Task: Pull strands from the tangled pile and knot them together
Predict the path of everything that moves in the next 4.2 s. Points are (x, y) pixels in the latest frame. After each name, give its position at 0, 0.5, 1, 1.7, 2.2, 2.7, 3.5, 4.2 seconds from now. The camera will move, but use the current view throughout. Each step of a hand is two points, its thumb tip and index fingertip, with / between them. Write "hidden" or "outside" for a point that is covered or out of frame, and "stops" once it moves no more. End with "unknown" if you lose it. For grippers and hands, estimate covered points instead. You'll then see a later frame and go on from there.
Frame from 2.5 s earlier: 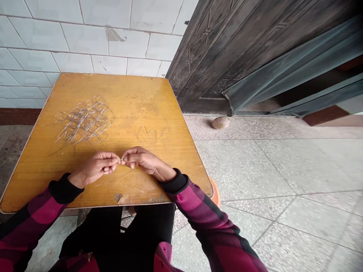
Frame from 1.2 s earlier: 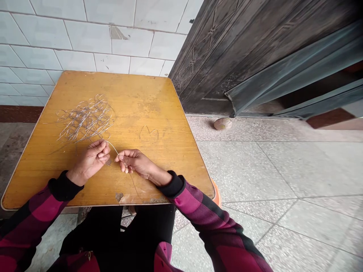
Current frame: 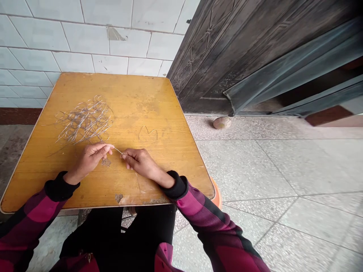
thin silver wire strand: (121, 153) (120, 155) (117, 163) (118, 169) (115, 170) (116, 171) (116, 168) (116, 162)
left hand: (109, 147)/(114, 149) (110, 149)/(110, 156) (115, 158)/(112, 166) (117, 161)/(111, 168) (118, 166)/(111, 174) (119, 169)/(108, 174) (117, 165)/(108, 171) (116, 163)/(111, 168)
right hand: (122, 156)/(124, 164) (123, 158)/(122, 160) (121, 168)/(121, 170) (127, 158)/(129, 160) (121, 162)/(124, 164) (120, 162)/(122, 164) (122, 158)/(123, 158) (118, 158)/(120, 160)

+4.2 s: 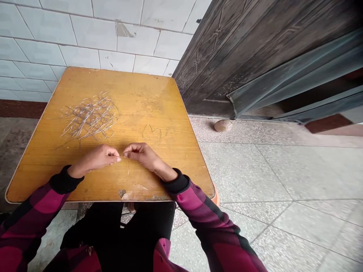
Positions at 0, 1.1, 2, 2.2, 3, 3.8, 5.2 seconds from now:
thin silver wire strand: (121, 158) (125, 157) (128, 154) (132, 153) (133, 152) (128, 152) (138, 143)
left hand: (120, 159)/(115, 164) (121, 145)/(122, 150) (121, 144)/(119, 142) (116, 138)/(120, 144) (129, 151)/(127, 156) (125, 150)/(123, 157) (119, 146)/(120, 147)
right hand: (123, 155)/(124, 156) (126, 150)/(127, 153) (130, 147)/(130, 148) (131, 144)/(130, 147) (132, 141)/(132, 144) (131, 145)/(133, 148) (142, 141)/(145, 143)

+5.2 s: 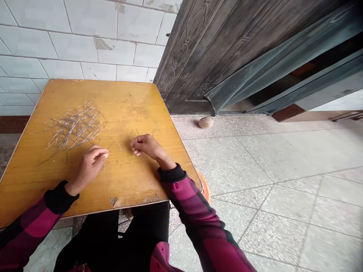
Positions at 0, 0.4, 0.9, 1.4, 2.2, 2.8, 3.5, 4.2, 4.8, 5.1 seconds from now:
thin silver wire strand: (121, 150) (120, 154) (120, 154) (120, 154) (136, 135) stops
thin silver wire strand: hidden hidden hidden hidden hidden (89, 139) (103, 157) (111, 157) (116, 157) (125, 157)
left hand: (106, 154)/(108, 155) (106, 155)/(108, 150) (105, 157)/(111, 151) (103, 157)/(108, 150) (81, 141)/(83, 140) (87, 146)/(89, 151) (97, 150)/(95, 146) (104, 154)/(106, 153) (106, 153)/(107, 159) (106, 157)/(108, 158)
right hand: (128, 146)/(132, 148) (147, 129)/(146, 133) (139, 167)/(142, 168) (133, 167)/(134, 169) (145, 131)/(142, 131) (119, 150)/(116, 150) (115, 154)/(111, 149) (111, 158)/(107, 156) (112, 155)/(111, 157) (117, 149)/(118, 154)

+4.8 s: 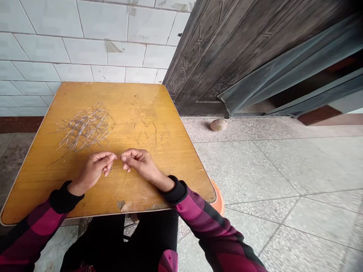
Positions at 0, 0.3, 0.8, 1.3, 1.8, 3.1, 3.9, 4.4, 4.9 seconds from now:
thin silver wire strand: (124, 160) (134, 161) (133, 154) (135, 158) (136, 159) (123, 162) stops
left hand: (115, 156)/(115, 162) (115, 160)/(117, 162) (115, 159)/(114, 164) (116, 162)/(117, 164) (117, 164)/(117, 169) (116, 162)/(117, 167) (108, 155)/(110, 160) (107, 154)/(108, 157) (118, 161)/(118, 165)
right hand: (121, 158)/(119, 160) (126, 152)/(127, 157) (129, 151)/(129, 154) (128, 152)/(127, 156) (129, 153)/(131, 157) (125, 162)/(123, 165) (120, 168)/(117, 163) (124, 167)/(121, 168) (123, 163)/(121, 166)

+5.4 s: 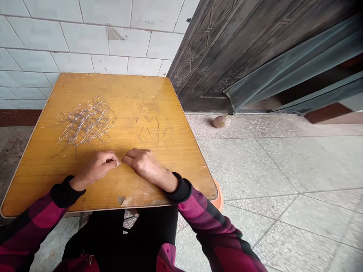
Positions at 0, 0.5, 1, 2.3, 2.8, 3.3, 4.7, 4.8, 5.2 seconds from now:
thin silver wire strand: (120, 164) (123, 170) (123, 168) (118, 159) (118, 153) (121, 150) (119, 150) stops
left hand: (118, 162)/(118, 168) (121, 172)/(118, 177) (122, 171)/(118, 176) (119, 162)/(116, 168) (117, 154)/(116, 158) (111, 147)/(114, 147) (118, 153)/(117, 152) (119, 154)/(118, 156) (116, 153)/(116, 158)
right hand: (125, 161)/(123, 163) (128, 160)/(124, 162) (128, 157)/(126, 162) (122, 153)/(121, 154) (124, 153)/(123, 152) (128, 146)/(129, 147) (124, 152)/(124, 154) (124, 153)/(122, 153) (123, 155)/(123, 157)

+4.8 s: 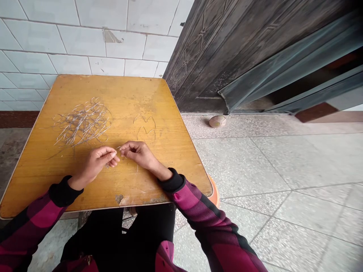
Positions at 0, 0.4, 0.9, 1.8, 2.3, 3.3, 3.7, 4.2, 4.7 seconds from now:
thin silver wire strand: (117, 150) (117, 152) (116, 155) (117, 152) (117, 152) (122, 157) (121, 159) (120, 160) (122, 157)
left hand: (116, 153)/(116, 155) (114, 152)/(114, 157) (116, 158)/(111, 163) (117, 157)/(111, 163) (117, 160)/(113, 162) (111, 150)/(109, 155) (111, 150)/(111, 155) (117, 153)/(116, 157) (113, 150)/(115, 153)
right hand: (121, 152)/(120, 153) (121, 154)/(120, 156) (121, 156)/(120, 157) (122, 152)/(121, 155) (122, 152)/(122, 157) (127, 149)/(128, 153) (121, 159)/(124, 161) (122, 162)/(122, 164) (127, 153)/(127, 154)

